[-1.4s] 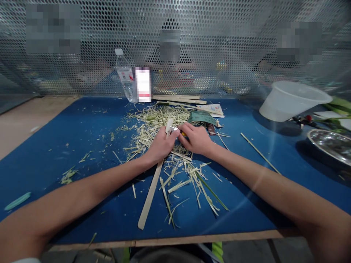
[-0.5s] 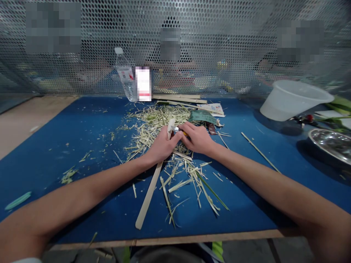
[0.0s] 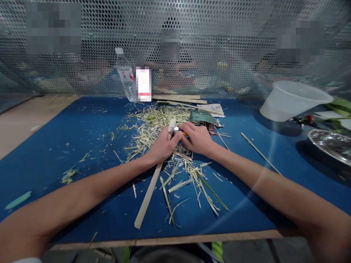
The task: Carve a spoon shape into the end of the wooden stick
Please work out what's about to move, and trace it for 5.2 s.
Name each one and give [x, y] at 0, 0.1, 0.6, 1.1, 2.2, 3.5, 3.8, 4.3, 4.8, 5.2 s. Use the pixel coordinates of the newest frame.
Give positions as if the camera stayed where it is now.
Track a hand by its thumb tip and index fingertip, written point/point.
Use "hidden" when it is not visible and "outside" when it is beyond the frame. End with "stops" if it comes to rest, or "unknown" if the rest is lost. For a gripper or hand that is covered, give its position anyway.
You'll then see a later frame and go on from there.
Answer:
flat wooden stick: [156, 174] [156, 174] [156, 174] [156, 174] [157, 173] [156, 173] [156, 173] [157, 174] [157, 174] [163, 153]
yellow utility knife: [184, 133] [184, 133] [185, 132] [185, 133] [185, 132] [185, 132] [186, 131] [189, 126] stops
left hand: [182, 133]/[177, 135] [183, 132]/[177, 135] [184, 132]/[178, 135] [182, 132]/[177, 133] [182, 131]/[176, 137] [183, 131]/[178, 136] [182, 131]/[177, 137] [182, 132]/[177, 137] [177, 131]/[180, 133] [183, 103]/[187, 103]
right hand: [179, 134]/[178, 130] [179, 134]/[178, 129] [180, 133]/[178, 128] [179, 134]/[178, 130] [178, 133]/[178, 128] [179, 132]/[179, 128] [180, 131]/[179, 127] [183, 124]/[184, 123] stops

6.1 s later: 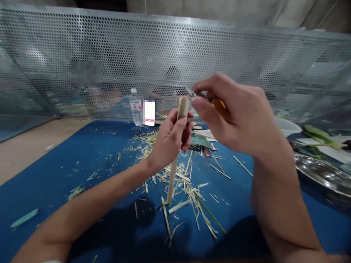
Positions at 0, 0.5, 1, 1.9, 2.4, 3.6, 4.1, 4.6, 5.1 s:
yellow utility knife: [218, 104] [221, 119] [220, 116] [226, 117] [227, 123] [227, 119] [226, 120] [226, 121] [249, 109]
left hand: [190, 119]/[191, 120] [189, 112]/[185, 120] [189, 116]/[188, 122] [207, 124]/[187, 136] [200, 124]/[196, 127] [205, 122]/[187, 136] [206, 124]/[187, 134] [201, 122]/[195, 130] [193, 112]/[192, 129]
right hand: [199, 100]/[192, 102] [199, 122]/[195, 117] [200, 119]/[196, 111] [204, 119]/[202, 114] [204, 125]/[204, 125] [205, 122]/[204, 118] [204, 123]/[205, 120] [206, 123]/[205, 120] [218, 104]/[222, 98]

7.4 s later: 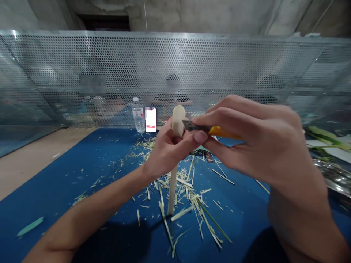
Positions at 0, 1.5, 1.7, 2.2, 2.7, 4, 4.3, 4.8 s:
yellow utility knife: [220, 131] [216, 130] [214, 131] [235, 119] [216, 130] [219, 126] [219, 131] [218, 129]
left hand: [201, 134]/[187, 138] [206, 136]/[179, 149] [212, 146]/[179, 147] [209, 139]/[178, 140] [204, 138]/[178, 149] [206, 133]/[176, 148] [209, 142]/[177, 152] [209, 133]/[175, 149]
right hand: [202, 130]/[200, 129] [197, 126]/[195, 130] [196, 128]/[195, 130] [209, 117]/[207, 113] [197, 129]/[193, 129] [195, 127]/[195, 123] [200, 130]/[194, 128] [196, 126]/[189, 125]

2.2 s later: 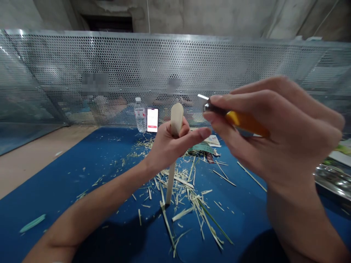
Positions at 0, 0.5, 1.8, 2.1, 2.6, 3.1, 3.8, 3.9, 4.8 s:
flat wooden stick: [173, 158] [176, 158] [175, 159] [177, 158] [177, 159] [178, 159] [176, 160] [176, 160] [180, 160]
yellow utility knife: [239, 120] [220, 130] [224, 126] [223, 130] [222, 129] [226, 131] [227, 127] [226, 124] [244, 124]
left hand: [213, 139]/[181, 140] [207, 138]/[181, 148] [210, 133]/[179, 147] [213, 142]/[180, 151] [213, 133]/[179, 148] [222, 150]/[182, 154] [226, 142]/[180, 153] [221, 137]/[180, 151] [184, 107]/[197, 138]
right hand: [213, 118]/[212, 113] [201, 129]/[196, 129] [199, 126]/[199, 123] [204, 129]/[198, 128] [201, 126]/[193, 125] [204, 129]/[202, 130] [207, 127]/[203, 125] [208, 123]/[205, 120] [219, 114]/[213, 115]

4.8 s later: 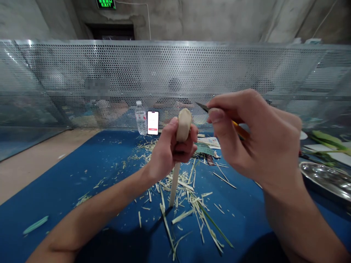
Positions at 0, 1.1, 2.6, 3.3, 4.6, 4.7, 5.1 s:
flat wooden stick: [178, 162] [178, 162] [176, 162] [176, 161] [169, 167] [169, 166] [170, 164]
yellow utility knife: [236, 127] [233, 124] [218, 133] [217, 134] [213, 126] [215, 126] [219, 133]
left hand: [180, 112]/[194, 141] [180, 112]/[191, 136] [180, 111]/[180, 145] [180, 111]/[183, 135] [212, 132]/[177, 144] [210, 132]/[174, 144] [212, 144]/[178, 150]
right hand: [212, 118]/[207, 119] [207, 119]/[207, 117] [199, 133]/[197, 129] [197, 133]/[197, 134] [202, 124]/[194, 122] [202, 122]/[196, 121] [202, 133]/[195, 128]

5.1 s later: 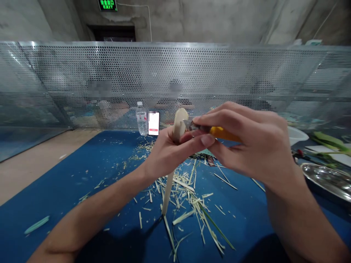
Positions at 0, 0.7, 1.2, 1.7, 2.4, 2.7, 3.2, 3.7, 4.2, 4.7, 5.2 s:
flat wooden stick: [172, 164] [173, 165] [172, 161] [174, 162] [176, 161] [182, 161] [178, 157] [174, 155] [174, 156] [177, 154] [175, 156]
yellow utility knife: [220, 133] [215, 127] [216, 135] [215, 135] [213, 137] [212, 134] stops
left hand: [214, 144]/[180, 150] [208, 127]/[179, 146] [216, 151]/[193, 145] [213, 146]/[185, 147] [208, 144]/[189, 135] [208, 134]/[191, 143] [210, 151]/[184, 153] [208, 143]/[184, 150] [184, 118]/[183, 134] [193, 125]/[185, 134] [211, 149]/[190, 133]
right hand: [204, 134]/[197, 128] [201, 123]/[196, 123] [202, 135]/[196, 131] [201, 130]/[196, 133] [199, 136]/[192, 136] [203, 130]/[195, 132] [201, 130]/[194, 134] [202, 130]/[193, 134] [196, 131]/[193, 130] [196, 129]/[194, 131] [200, 129]/[195, 133]

